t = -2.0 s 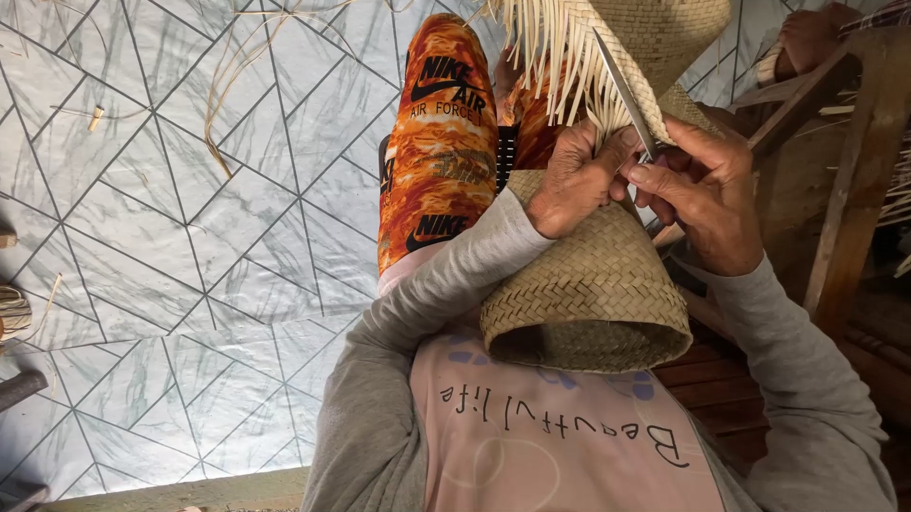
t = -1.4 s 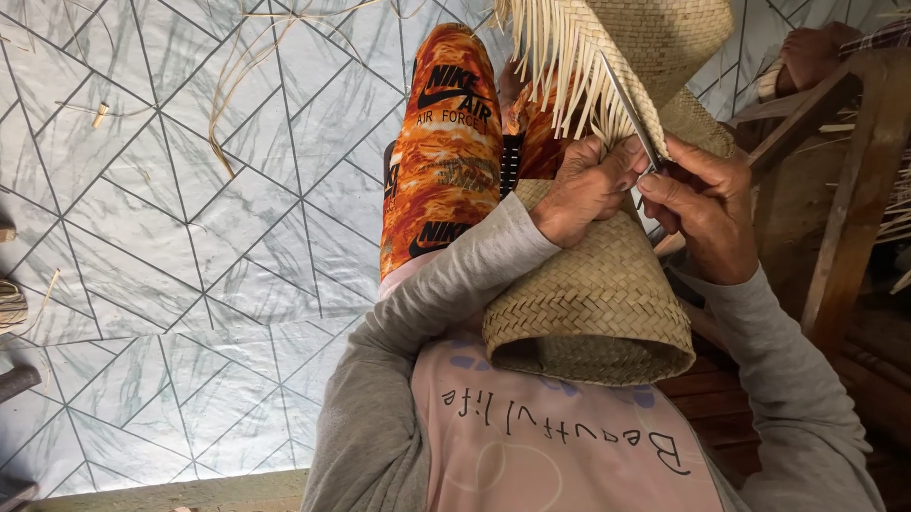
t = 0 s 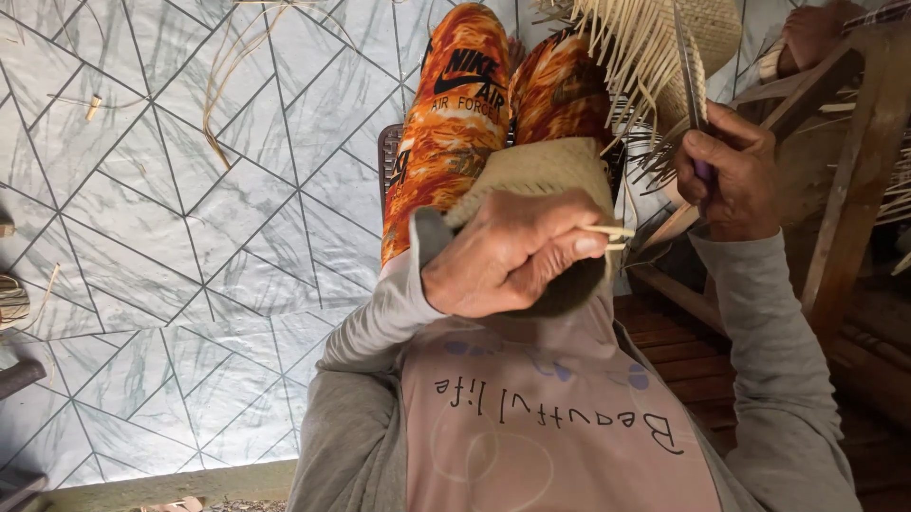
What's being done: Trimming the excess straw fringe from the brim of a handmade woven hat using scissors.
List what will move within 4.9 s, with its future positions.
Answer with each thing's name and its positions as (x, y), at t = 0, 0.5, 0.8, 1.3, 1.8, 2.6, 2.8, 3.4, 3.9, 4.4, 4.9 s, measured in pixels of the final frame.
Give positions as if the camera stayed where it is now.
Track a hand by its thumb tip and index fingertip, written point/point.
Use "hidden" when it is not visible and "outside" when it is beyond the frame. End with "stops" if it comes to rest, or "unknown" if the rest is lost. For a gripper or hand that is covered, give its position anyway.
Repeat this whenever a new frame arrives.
woven straw hat: (680, 50) (685, 46) (693, 30) (623, 27) (624, 38) (616, 38) (616, 37) (612, 39) (618, 37) stops
purple-handled knife: (695, 117) (709, 117) (722, 106) (660, 119) (632, 122) (624, 112) (626, 112) (639, 136) (631, 124) (615, 112) (617, 107)
small woven basket: (541, 206) (534, 232) (538, 270) stops
left hand: (600, 246)/(596, 244) (559, 271)/(553, 236) (535, 79)/(548, 62) (619, 116)/(643, 112) (627, 129)/(638, 149) (624, 128)/(633, 159) (620, 132)/(623, 164) (601, 132)/(604, 165) (606, 122)/(620, 151) (618, 136)/(633, 163) (616, 135)/(629, 157)
right hand: (691, 139)/(687, 108) (704, 136)/(699, 96) (720, 132)/(732, 80) (666, 166)/(663, 104) (641, 181)/(630, 115) (642, 161)/(629, 105) (645, 164)/(638, 111) (642, 168)/(634, 119) (640, 183)/(639, 120) (621, 175)/(607, 107) (627, 174)/(612, 117)

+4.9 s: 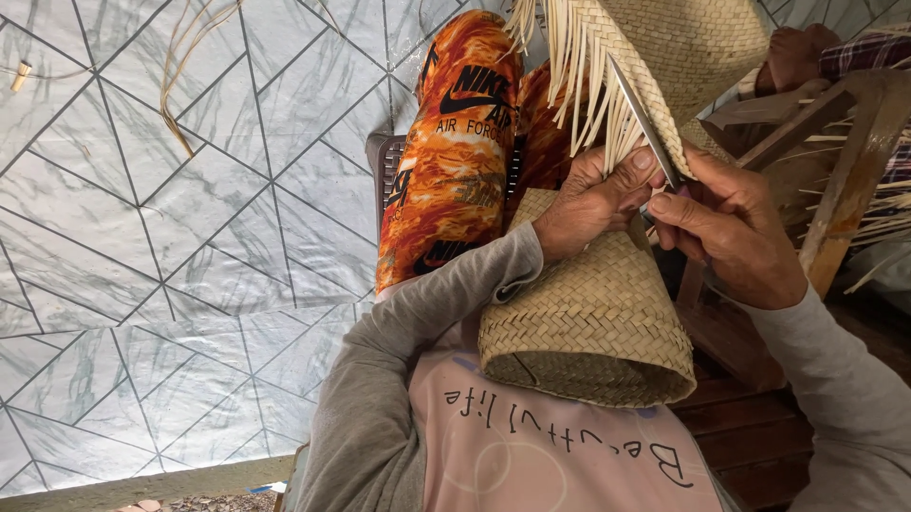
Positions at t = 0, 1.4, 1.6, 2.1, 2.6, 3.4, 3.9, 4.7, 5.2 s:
woven straw hat: (666, 60) (669, 63) (663, 64) (660, 74) (681, 88) (697, 75) (712, 11) (694, 16) (675, 59)
purple-handled knife: (652, 135) (680, 128) (674, 133) (676, 130) (719, 140) (787, 120) (765, 55) hidden hidden
small woven basket: (587, 313) (587, 313) (587, 313) (587, 313) (587, 313) (618, 258) (653, 163) (676, 148) (643, 160)
bunch of straw trimmings: (621, 142) (624, 187) (634, 224) hidden hidden hidden hidden hidden hidden
left hand: (646, 163)/(656, 186) (610, 195)/(606, 225) (622, 234)/(617, 249) (630, 346)/(636, 346) (639, 393)/(658, 373) (560, 205)/(579, 172) (664, 68)/(681, 29) (425, 61)/(425, 42) (396, 79)/(393, 62)
right hand: (658, 207)/(643, 144) (680, 175)/(664, 139) (672, 175)/(662, 137) (676, 170)/(663, 140) (711, 171)/(702, 153) (724, 195)/(720, 160) (741, 125)/(765, 86) (595, 106)/(597, 106) (472, 116)/(471, 126)

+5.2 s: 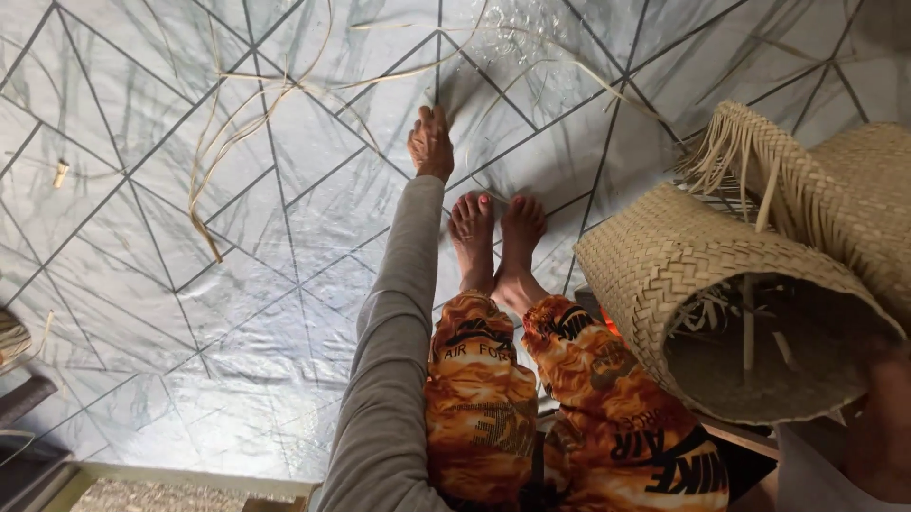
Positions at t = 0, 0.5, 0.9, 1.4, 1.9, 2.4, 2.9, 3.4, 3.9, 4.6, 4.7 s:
woven straw hat: (828, 185) (794, 197) (774, 194) (798, 205) outside outside outside outside outside outside outside
purple-handled knife: hidden (854, 330) (825, 315) (808, 247) (859, 421) outside outside outside outside outside outside
small woven basket: (729, 302) (689, 288) (674, 275) (655, 250) (672, 363) outside outside outside outside stops
left hand: (440, 126)/(437, 111) (435, 132)/(433, 122) (429, 133)/(431, 138) (498, 237)/(504, 243) (611, 440)/(608, 434) outside outside outside outside outside outside
right hand: (518, 195)/(515, 207) (518, 198)/(515, 208) (696, 269)/(701, 274) (770, 295)/(790, 283) (804, 447)/(826, 443) outside outside outside outside outside outside

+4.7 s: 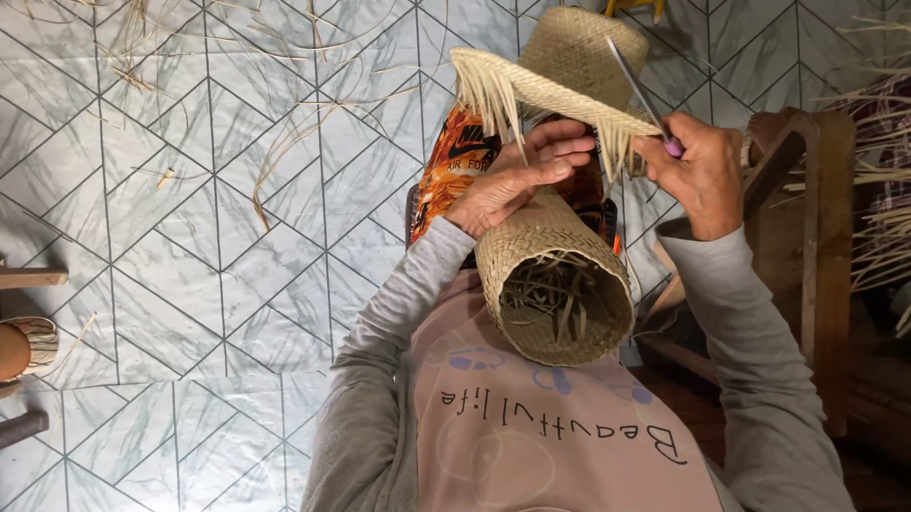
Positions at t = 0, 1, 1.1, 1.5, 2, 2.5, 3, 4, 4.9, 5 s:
woven straw hat: (572, 78) (556, 75) (556, 76) (557, 74) (554, 77) (550, 86) (555, 78) stops
purple-handled knife: (649, 107) (587, 111) (586, 116) (586, 118) (581, 126) (622, 120) (613, 133) (572, 125) (579, 140) (579, 146)
left hand: (565, 174)/(578, 130) (577, 136)/(585, 147) (573, 134)/(584, 144) (574, 133)/(580, 146) (569, 136)/(574, 152) (567, 136)/(578, 149) (574, 138)/(581, 152) (576, 146)/(584, 155) stops
right hand: (635, 144)/(658, 156) (603, 149)/(599, 109) (601, 155)/(603, 110) (606, 153)/(605, 106) (600, 156)/(597, 115) (622, 178)/(618, 140) (618, 164)/(626, 143) (586, 162)/(592, 130) (594, 171)/(605, 130) (590, 176)/(605, 132)

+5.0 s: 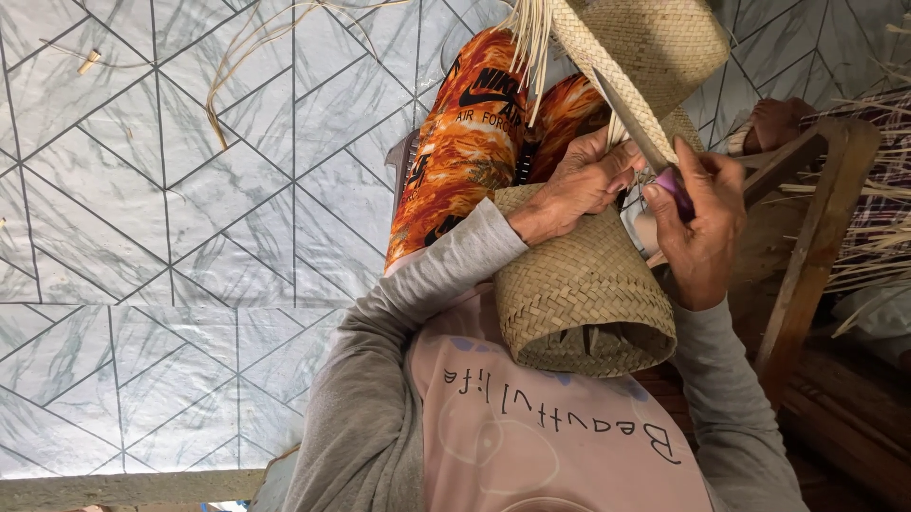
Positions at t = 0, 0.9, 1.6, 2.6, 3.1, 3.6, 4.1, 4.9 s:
woven straw hat: (638, 60) (639, 68) (639, 71) (640, 73) (643, 79) (639, 83) (647, 80) (658, 81)
purple-handled knife: (645, 146) (672, 160) (645, 186) (640, 152) (635, 142) (642, 156) (648, 153) (641, 138)
bunch of straw trimmings: hidden hidden hidden hidden hidden (623, 138) (628, 154) (636, 165)
left hand: (634, 145)/(639, 159) (642, 162)/(646, 174) (633, 178)/(640, 180) (637, 163)/(642, 174) (637, 162)/(640, 175) (630, 156)/(627, 180) (625, 134)/(640, 157) (635, 159)/(641, 172)
right hand: (651, 184)/(680, 136) (668, 214)/(675, 139) (655, 194)/(635, 160) (638, 205)/(641, 147) (641, 199)/(639, 143) (644, 194)/(636, 154) (653, 201)/(648, 154) (634, 191)/(640, 137)

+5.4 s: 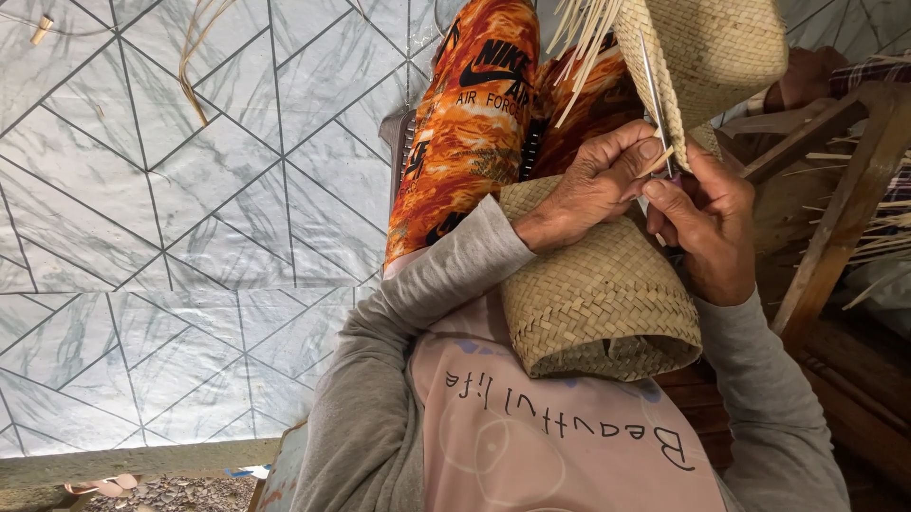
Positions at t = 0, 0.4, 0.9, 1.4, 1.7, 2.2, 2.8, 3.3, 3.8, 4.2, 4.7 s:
woven straw hat: (688, 60) (689, 55) (658, 49) (670, 65) (678, 47) (746, 89) (732, 98) (672, 67) (653, 62) (663, 68) (660, 44)
purple-handled knife: (660, 125) (666, 124) (661, 111) (687, 115) (723, 103) (818, 176) (788, 235) (748, 188) (726, 175) (689, 167) (682, 146)
bunch of straw trimmings: (656, 161) (663, 150) (632, 200) hidden hidden hidden hidden hidden hidden hidden hidden
left hand: (653, 151)/(658, 169) (651, 146)/(656, 159) (619, 199)/(642, 222) (630, 371)/(624, 374) (624, 367)/(627, 362) (686, 154)/(738, 130) (661, 53)/(671, 40) (631, 110)/(633, 115) (686, 176)/(686, 172) (686, 172)/(690, 168) (679, 141)/(676, 166)
right hand: (650, 190)/(658, 130) (657, 184)/(657, 127) (658, 165)/(664, 127) (679, 160)/(685, 125) (722, 132)/(732, 99) (815, 191)/(799, 182) (782, 281)/(771, 203) (736, 222)/(716, 189) (710, 220)/(702, 162) (685, 237)/(690, 164) (677, 209)/(697, 140)

